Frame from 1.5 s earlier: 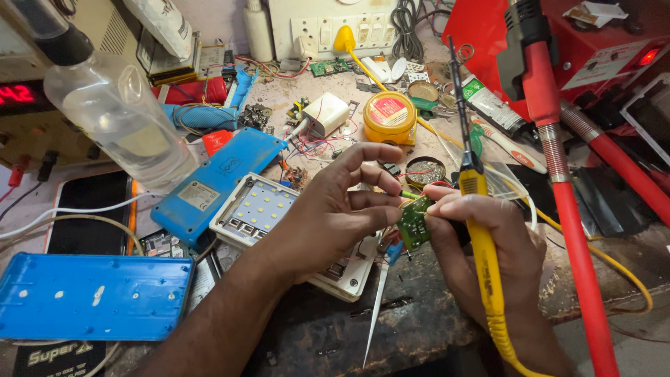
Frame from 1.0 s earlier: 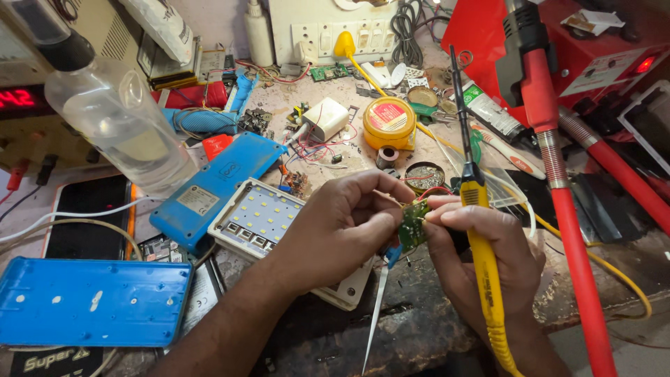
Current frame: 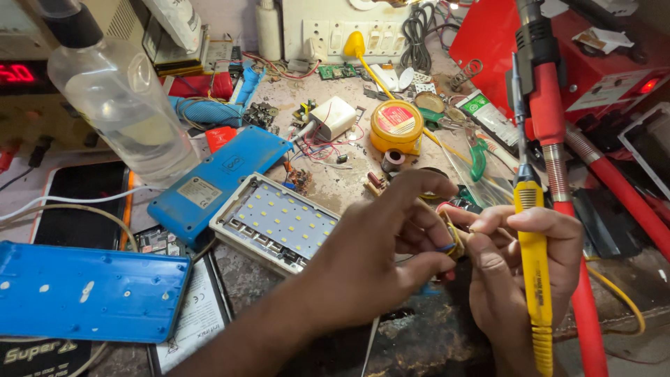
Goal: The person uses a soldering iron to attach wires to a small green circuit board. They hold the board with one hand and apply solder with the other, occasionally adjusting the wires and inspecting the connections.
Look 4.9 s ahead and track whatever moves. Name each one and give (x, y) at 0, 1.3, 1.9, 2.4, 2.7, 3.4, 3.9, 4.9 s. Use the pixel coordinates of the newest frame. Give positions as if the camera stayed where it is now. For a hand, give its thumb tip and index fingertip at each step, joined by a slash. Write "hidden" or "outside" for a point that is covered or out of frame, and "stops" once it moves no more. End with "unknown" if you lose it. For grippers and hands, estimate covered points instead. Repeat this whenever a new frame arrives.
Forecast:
yellow soldering iron: (529, 199) (516, 198) (469, 182) (466, 179) (461, 177) (450, 181) (444, 186) (469, 182)
small green circuit board: (451, 236) (424, 218) (414, 221) (412, 224) (412, 226) (411, 232) (410, 237) (415, 235)
left hand: (441, 270)/(445, 200) (406, 223)/(398, 173) (404, 218)/(392, 172) (404, 218)/(410, 201) (404, 216)/(414, 203) (407, 221)/(417, 213) (410, 226)/(415, 216) (407, 222)/(412, 217)
right hand: (473, 239)/(519, 223) (454, 227)/(491, 210) (426, 218)/(449, 202) (429, 220)/(448, 198) (428, 224)/(445, 198) (424, 224)/(437, 199) (422, 228)/(434, 204) (427, 225)/(450, 199)

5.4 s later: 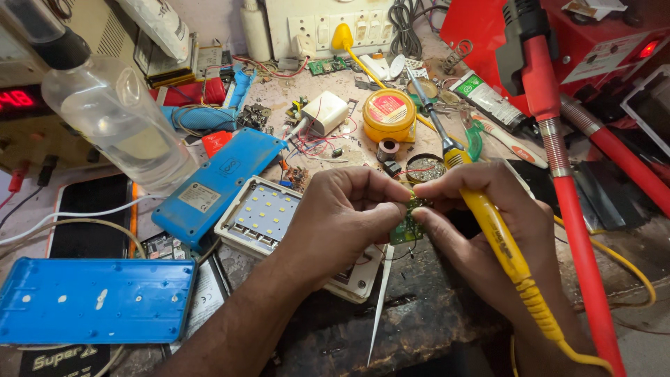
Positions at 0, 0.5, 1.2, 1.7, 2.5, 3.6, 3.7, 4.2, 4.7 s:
yellow soldering iron: (457, 164) (462, 160) (462, 163) (460, 161) (468, 157) (637, 288) (609, 306) (560, 308) (552, 302)
right hand: (416, 211)/(440, 183) (421, 209)/(443, 183) (426, 209)/(446, 183) (423, 209)/(446, 180) (424, 210)/(454, 176) (591, 265)/(587, 242) (585, 284)/(568, 265) (573, 317)/(541, 300) (582, 310)/(553, 297)

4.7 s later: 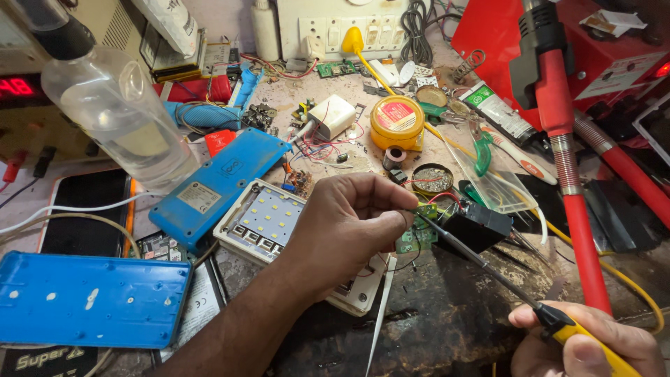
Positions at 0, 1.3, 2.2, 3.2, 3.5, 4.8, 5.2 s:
yellow soldering iron: (560, 326) (561, 329) (572, 324) (573, 324) (572, 324) outside (553, 226)
left hand: (407, 218)/(412, 210) (408, 218)/(411, 212) (406, 219)/(409, 211) (408, 221)/(413, 213) (408, 221)/(412, 214) (410, 219)/(408, 195) (408, 216)/(407, 193)
right hand: (592, 337)/(561, 320) (570, 339)/(552, 319) (590, 328)/(560, 310) (597, 330)/(564, 318) (599, 332)/(566, 319) outside/(667, 233) (516, 260)/(528, 247)

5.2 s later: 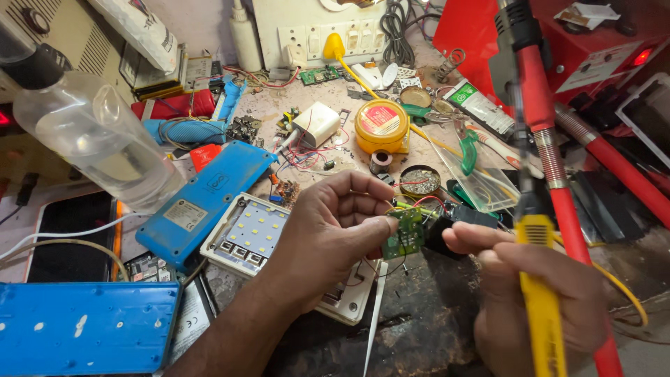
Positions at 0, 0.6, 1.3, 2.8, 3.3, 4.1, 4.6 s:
yellow soldering iron: (535, 225) (486, 202) (483, 189) (544, 175) (485, 169) (539, 149) (532, 163)
small green circuit board: (404, 234) (412, 236) (414, 231) (410, 250) (416, 254) (427, 261) (427, 261)
small solder wire spool: (380, 162) (380, 162) (380, 162) (380, 162) (380, 162) (380, 162) (369, 154)
left hand: (393, 222)/(391, 199) (395, 235)/(406, 197) (396, 238)/(405, 199) (395, 267)/(394, 254) (416, 280)/(422, 269) (366, 173)/(358, 172) (371, 153)/(356, 143)
right hand: (501, 261)/(513, 247) (428, 239)/(465, 215) (425, 226)/(466, 192) (565, 163)/(567, 169) (497, 156)/(508, 161) (560, 149)/(568, 151) (551, 149)/(555, 159)

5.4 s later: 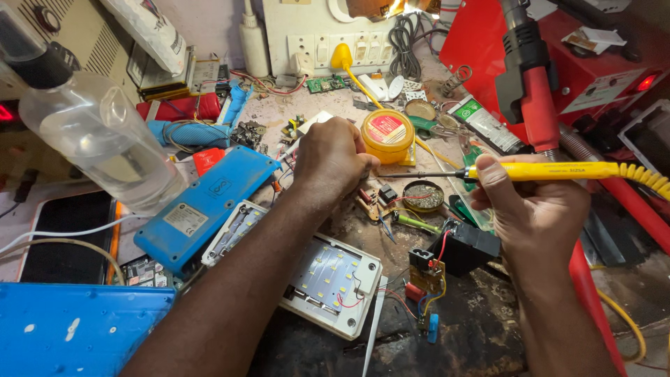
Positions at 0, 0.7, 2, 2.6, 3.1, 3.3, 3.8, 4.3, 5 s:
yellow soldering iron: (477, 173) (475, 173) (611, 225) (583, 293) (599, 332) (586, 365) (558, 374) stops
small green circuit board: (427, 279) (427, 279) (419, 251) (412, 250) stops
left hand: (379, 167)/(362, 160) (378, 167)/(362, 161) (430, 275)/(404, 230) (397, 255)/(407, 220) (384, 254)/(401, 226) (384, 258)/(401, 229) stops
right hand: (486, 161)/(489, 167) (483, 161)/(486, 163) (652, 250)/(650, 229) (597, 312)/(585, 294) (571, 321)/(555, 303) (580, 347)/(558, 331) (581, 364)/(555, 357) (580, 366)/(549, 360) (582, 368)/(543, 365)

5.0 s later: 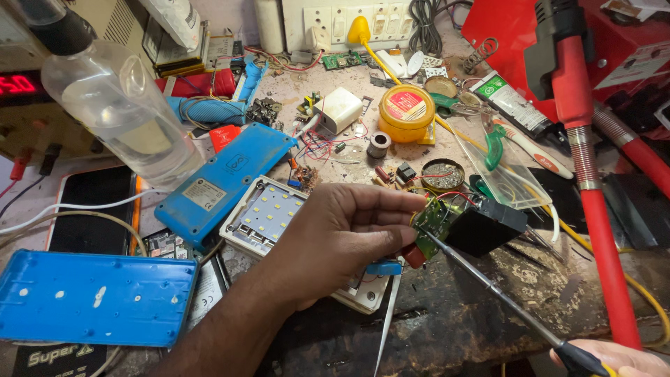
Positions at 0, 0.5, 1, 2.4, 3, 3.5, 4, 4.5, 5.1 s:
yellow soldering iron: (575, 358) (578, 358) (581, 352) (572, 359) (576, 361) (580, 362) (579, 363) (612, 364) (583, 362)
left hand: (406, 238)/(420, 209) (406, 237)/(421, 210) (406, 240)/(419, 210) (406, 239)/(419, 209) (409, 241)/(423, 210) (410, 242)/(421, 213) (408, 241)/(421, 213) (405, 241)/(420, 210) (406, 234)/(412, 178)
right hand: (600, 354)/(558, 350) (603, 357)/(562, 355) (593, 356)/(571, 344) (597, 354)/(565, 346) (595, 351)/(567, 349) (597, 349)/(561, 349) (593, 354)/(557, 352) (602, 353)/(566, 346) (592, 356)/(555, 352)

